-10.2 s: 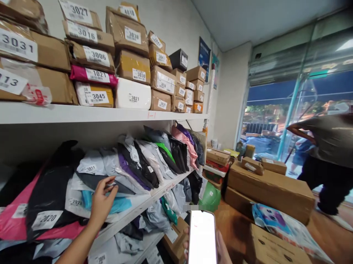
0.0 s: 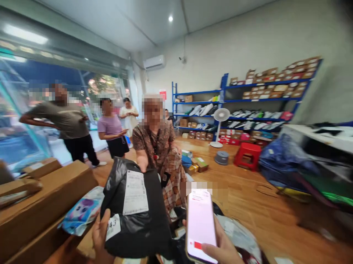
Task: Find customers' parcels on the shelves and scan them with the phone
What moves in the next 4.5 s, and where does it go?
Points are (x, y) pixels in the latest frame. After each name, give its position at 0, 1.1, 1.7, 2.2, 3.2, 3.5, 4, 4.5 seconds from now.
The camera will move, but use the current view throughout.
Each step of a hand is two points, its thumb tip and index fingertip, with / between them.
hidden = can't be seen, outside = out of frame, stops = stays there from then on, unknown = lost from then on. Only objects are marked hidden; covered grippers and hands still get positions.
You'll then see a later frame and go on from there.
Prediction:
smartphone: (201, 226) outside outside outside outside outside outside outside
black plastic mailer with white labels: (133, 209) (138, 192) (138, 192) (138, 192) hidden hidden hidden hidden
left hand: (105, 211)/(107, 206) (195, 220)/(197, 235) (218, 246)/(214, 236) (205, 231)/(210, 247) (192, 231)/(199, 239) outside/(190, 237) outside/(182, 230) outside/(185, 230)
right hand: (204, 244)/(200, 205) (225, 258)/(202, 240) outside/(217, 248) outside/(215, 250) outside/(202, 243) outside/(200, 246) outside/(199, 245) outside/(199, 243)

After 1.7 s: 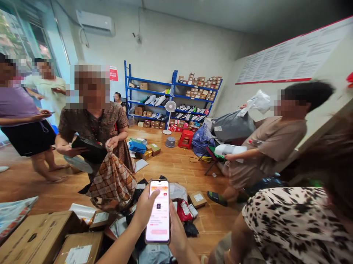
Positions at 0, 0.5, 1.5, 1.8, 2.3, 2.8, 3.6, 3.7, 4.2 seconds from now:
smartphone: (158, 211) (157, 213) (148, 212) (149, 213) (146, 211) (146, 210) (149, 212) stops
left hand: (161, 189)/(159, 187) (153, 184)/(156, 193) (144, 188)/(149, 193) (142, 229)/(143, 197) (136, 234)/(136, 195) (141, 227)/(139, 194) (140, 229)/(138, 194) (140, 228)/(139, 194) (141, 226)/(141, 194)
right hand: (171, 201)/(161, 194) (171, 202)/(159, 195) (161, 201)/(151, 195) (163, 199)/(150, 198) (151, 231)/(148, 196) (150, 227)/(149, 195) (162, 195)/(154, 197) (162, 194)/(154, 197) (157, 196)/(151, 196)

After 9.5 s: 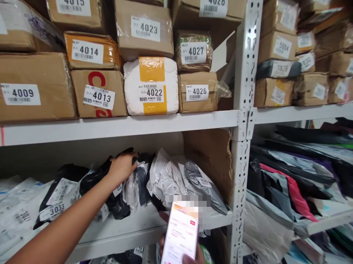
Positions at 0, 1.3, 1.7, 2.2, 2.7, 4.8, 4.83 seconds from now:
smartphone: (181, 236) (157, 218) (153, 211) (167, 206) (162, 205) (167, 204) (167, 204)
left hand: (135, 162)/(137, 155) (135, 160)/(138, 153) (145, 163)/(147, 166) (150, 178)/(147, 176) (142, 181)/(145, 178) (167, 164)/(165, 161) (167, 164)/(165, 161)
right hand: (185, 251)/(168, 219) (151, 229)/(151, 202) (146, 215)/(147, 199) (159, 209)/(162, 190) (158, 204)/(156, 189) (161, 203)/(168, 190) (161, 203)/(168, 190)

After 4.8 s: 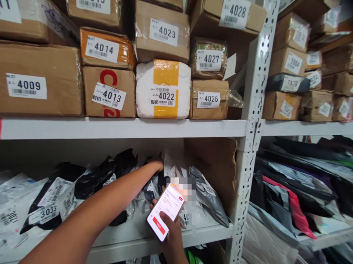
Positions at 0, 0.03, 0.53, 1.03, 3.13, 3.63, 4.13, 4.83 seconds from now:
smartphone: (167, 211) (166, 211) (168, 207) (169, 210) (182, 216) (182, 229) (179, 213) outside
small white mailer labelled 4017: hidden hidden hidden hidden (151, 186) (176, 175) (176, 198) outside
left hand: (167, 168)/(165, 165) (167, 168)/(165, 165) (151, 183)/(156, 170) (149, 181)/(160, 176) (167, 177)/(163, 174) (193, 166)/(187, 166) unknown
right hand: (162, 210)/(168, 196) (162, 210)/(167, 196) (166, 207)/(166, 193) (165, 212)/(162, 200) (182, 215)/(175, 201) (183, 229)/(176, 216) (178, 210)/(175, 198) outside

